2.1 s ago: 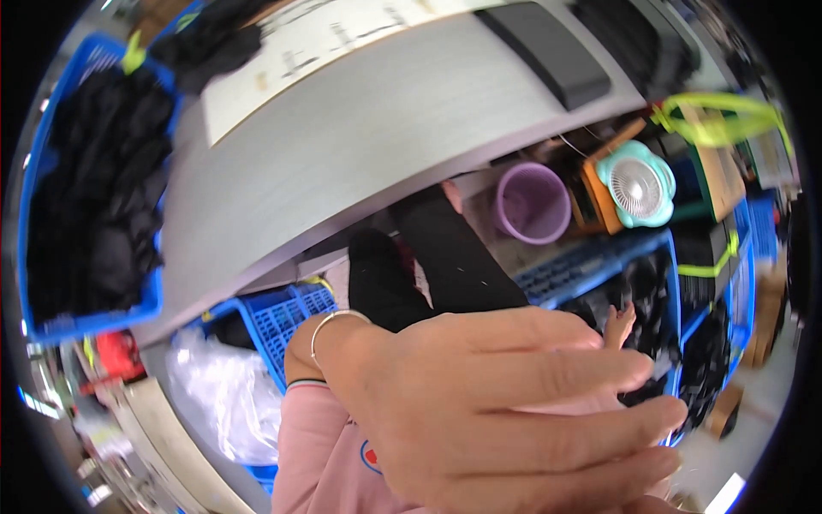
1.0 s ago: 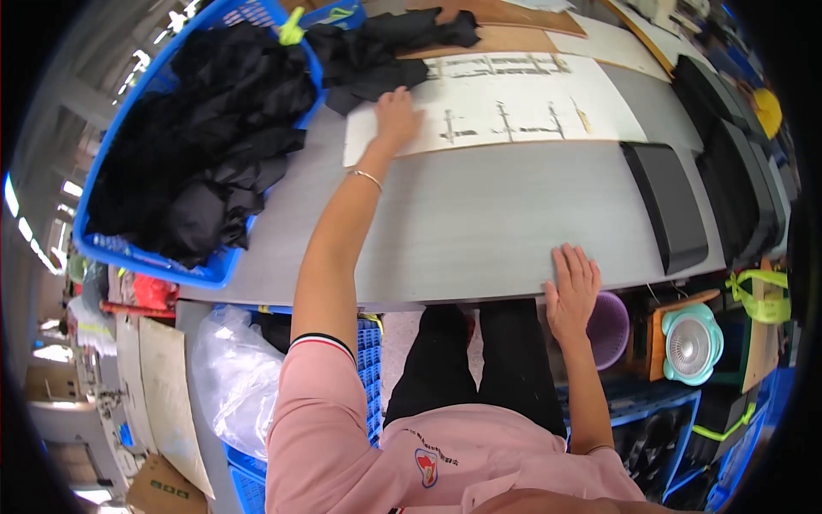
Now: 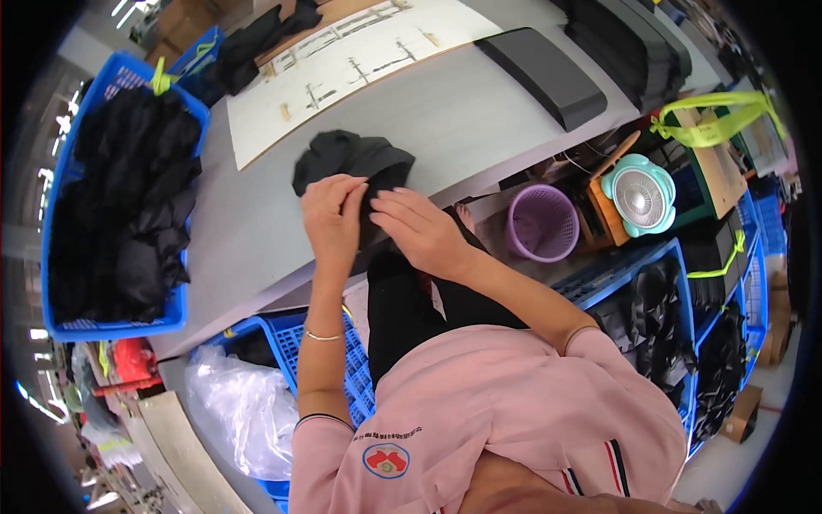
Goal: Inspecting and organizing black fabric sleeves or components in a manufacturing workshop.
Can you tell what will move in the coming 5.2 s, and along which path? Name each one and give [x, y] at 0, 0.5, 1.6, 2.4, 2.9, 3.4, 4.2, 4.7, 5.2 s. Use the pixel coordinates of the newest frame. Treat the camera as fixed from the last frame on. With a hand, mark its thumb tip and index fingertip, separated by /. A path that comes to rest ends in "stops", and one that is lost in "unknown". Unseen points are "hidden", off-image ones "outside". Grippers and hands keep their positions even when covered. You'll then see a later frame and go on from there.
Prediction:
black fabric sleeve with loop: [353, 170] [471, 220] [464, 197] [412, 260] [444, 320] [466, 357] [355, 327] [367, 288] [372, 232]
left hand: [365, 190]/[362, 181] [499, 286]/[491, 268] [485, 261]/[480, 256] [375, 201]/[379, 205] [396, 220]/[416, 227] [475, 308]/[493, 308] [383, 251]/[323, 209] [359, 219]/[360, 198] [417, 224]/[411, 192]
right hand: [400, 230]/[391, 214] [436, 151]/[431, 129] [438, 180]/[437, 169] [453, 250]/[470, 200] [480, 244]/[451, 245] [448, 245]/[446, 257] [438, 256]/[435, 261] [441, 231]/[430, 237] [435, 216]/[445, 172]

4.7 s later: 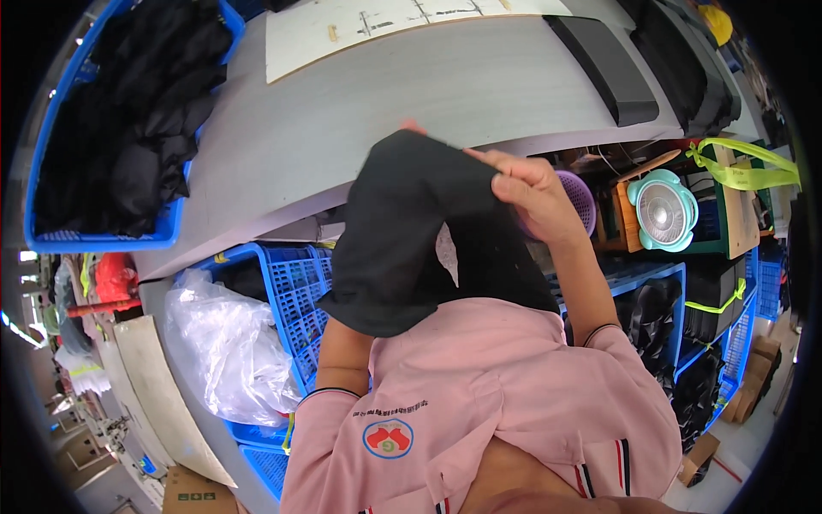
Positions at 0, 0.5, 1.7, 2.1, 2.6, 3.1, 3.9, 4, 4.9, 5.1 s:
black fabric sleeve with loop: [398, 225] [422, 178] [439, 92] [439, 91] [434, 88] [425, 84] [442, 114] [446, 120] [452, 91] [451, 85]
left hand: [394, 153]/[398, 133] [463, 169]/[465, 134] [174, 222]/[144, 252] [143, 235]/[130, 233] [164, 244]/[150, 243] [268, 176]/[223, 170] [434, 144]/[440, 126] [428, 140]/[428, 122] [417, 124]/[401, 118] [420, 122]/[403, 116]
right hand: [493, 181]/[478, 184] [484, 165]/[506, 123] [508, 73]/[512, 77] [506, 70]/[508, 75] [500, 66]/[505, 74] [501, 67]/[504, 70] [492, 135]/[486, 125] [511, 131]/[486, 125] [506, 122]/[503, 111] [499, 125]/[492, 127]

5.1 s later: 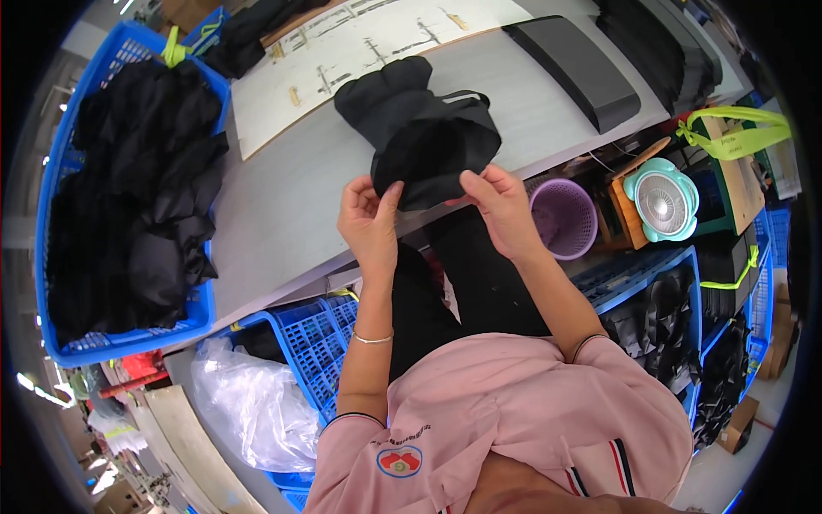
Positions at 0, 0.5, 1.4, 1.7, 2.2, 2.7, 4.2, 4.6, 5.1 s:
black fabric sleeve with loop: [420, 132] [393, 136] [389, 132] [389, 132] [389, 132] [396, 112] [491, 140] [478, 152] [469, 153]
stiff black insert panel: [577, 71] [577, 71] [521, 180] [510, 220] [495, 196] [474, 206] [510, 230] [510, 236] hidden
left hand: [394, 184]/[376, 180] [365, 189]/[343, 177] [501, 223]/[528, 219] [518, 242]/[542, 222] [483, 242]/[472, 211] [392, 191]/[403, 155] [467, 221]/[470, 185] [477, 232]/[478, 194] [477, 238]/[473, 192]
right hand: [471, 175]/[465, 176] [532, 121]/[541, 115] [525, 256]/[529, 250] [538, 290]/[537, 286] [520, 276]/[525, 240] [512, 250]/[506, 220] [516, 180]/[497, 165] [509, 185]/[492, 174] [498, 192]/[478, 180]

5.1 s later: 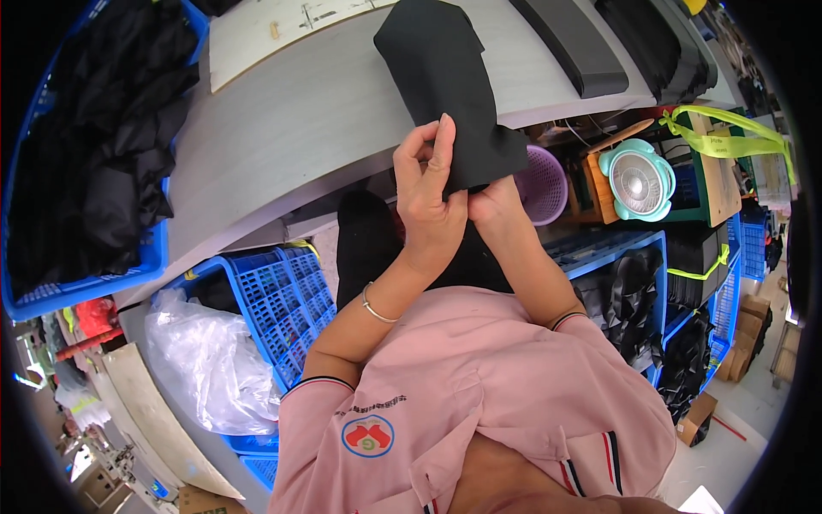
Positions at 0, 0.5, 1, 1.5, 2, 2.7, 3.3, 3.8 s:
black fabric sleeve with loop: [450, 93] [460, 91] [441, 84] [429, 84] [433, 91] [440, 174] [411, 214] [486, 195]
left hand: [451, 175]/[454, 121] [433, 183]/[420, 127] [400, 166]/[413, 159] [443, 180]/[453, 176] [409, 194]/[405, 189] [394, 180]/[410, 165] [365, 193]/[383, 174] [439, 190]/[452, 182]
right hand: [478, 131]/[457, 118] [463, 130]/[451, 116] [434, 163]/[430, 143] [403, 162]/[392, 130] [409, 171]/[411, 152] [503, 170]/[504, 158] [464, 193]/[449, 181] [533, 205]/[531, 192]

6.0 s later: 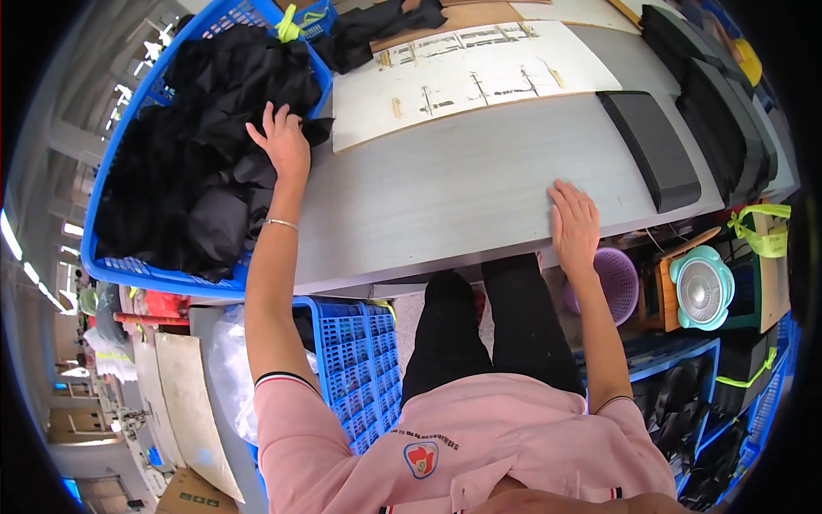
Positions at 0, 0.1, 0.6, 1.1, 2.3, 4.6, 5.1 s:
black fabric sleeve: [298, 131] [305, 122] [519, 174] [505, 195] [475, 273] [567, 306] [564, 232]
left hand: [297, 126]/[299, 122] [303, 116]/[307, 110] [500, 213]/[491, 190] [524, 220]/[524, 204] [539, 323]/[539, 319] [528, 283]/[516, 262] [541, 291]/[542, 296]
right hand: [556, 208]/[555, 190] [556, 208]/[555, 189] [510, 211]/[519, 194] [557, 252]/[577, 237] [516, 299]/[511, 289] [554, 226]/[544, 210] [561, 185]/[552, 172]

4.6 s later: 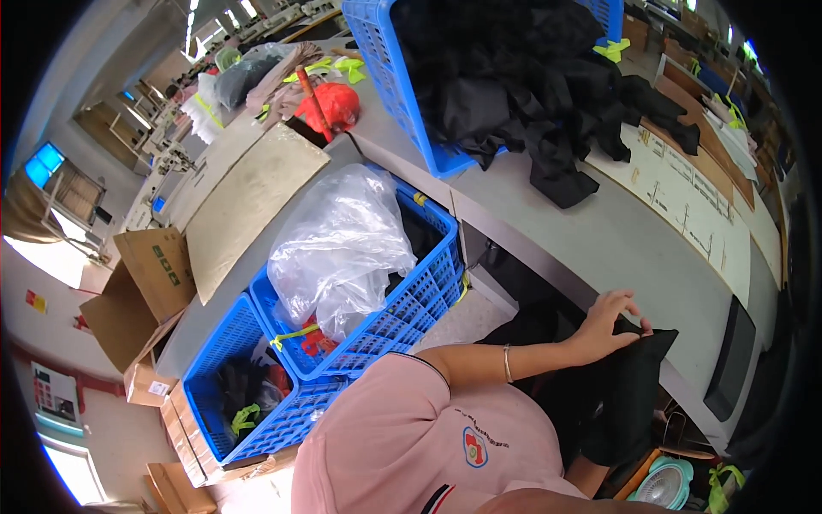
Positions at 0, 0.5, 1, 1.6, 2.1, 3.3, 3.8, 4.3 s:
black fabric sleeve: [623, 398] [659, 351] [614, 307] [604, 389] [608, 407] [564, 332] [581, 333] [578, 339]
left hand: [631, 356]/[635, 337] [634, 369]/[628, 373] [631, 229]/[628, 240] [647, 334]/[628, 346] [607, 395]/[622, 395] [617, 326]/[634, 318] [613, 337]/[628, 328] [584, 346]/[599, 337]
right hand: [655, 343]/[656, 328] [674, 325]/[675, 313] [597, 381]/[603, 355] [649, 364]/[654, 356] [635, 335]/[624, 349] [607, 349]/[599, 355] [662, 335]/[659, 324] [632, 352]/[646, 340]

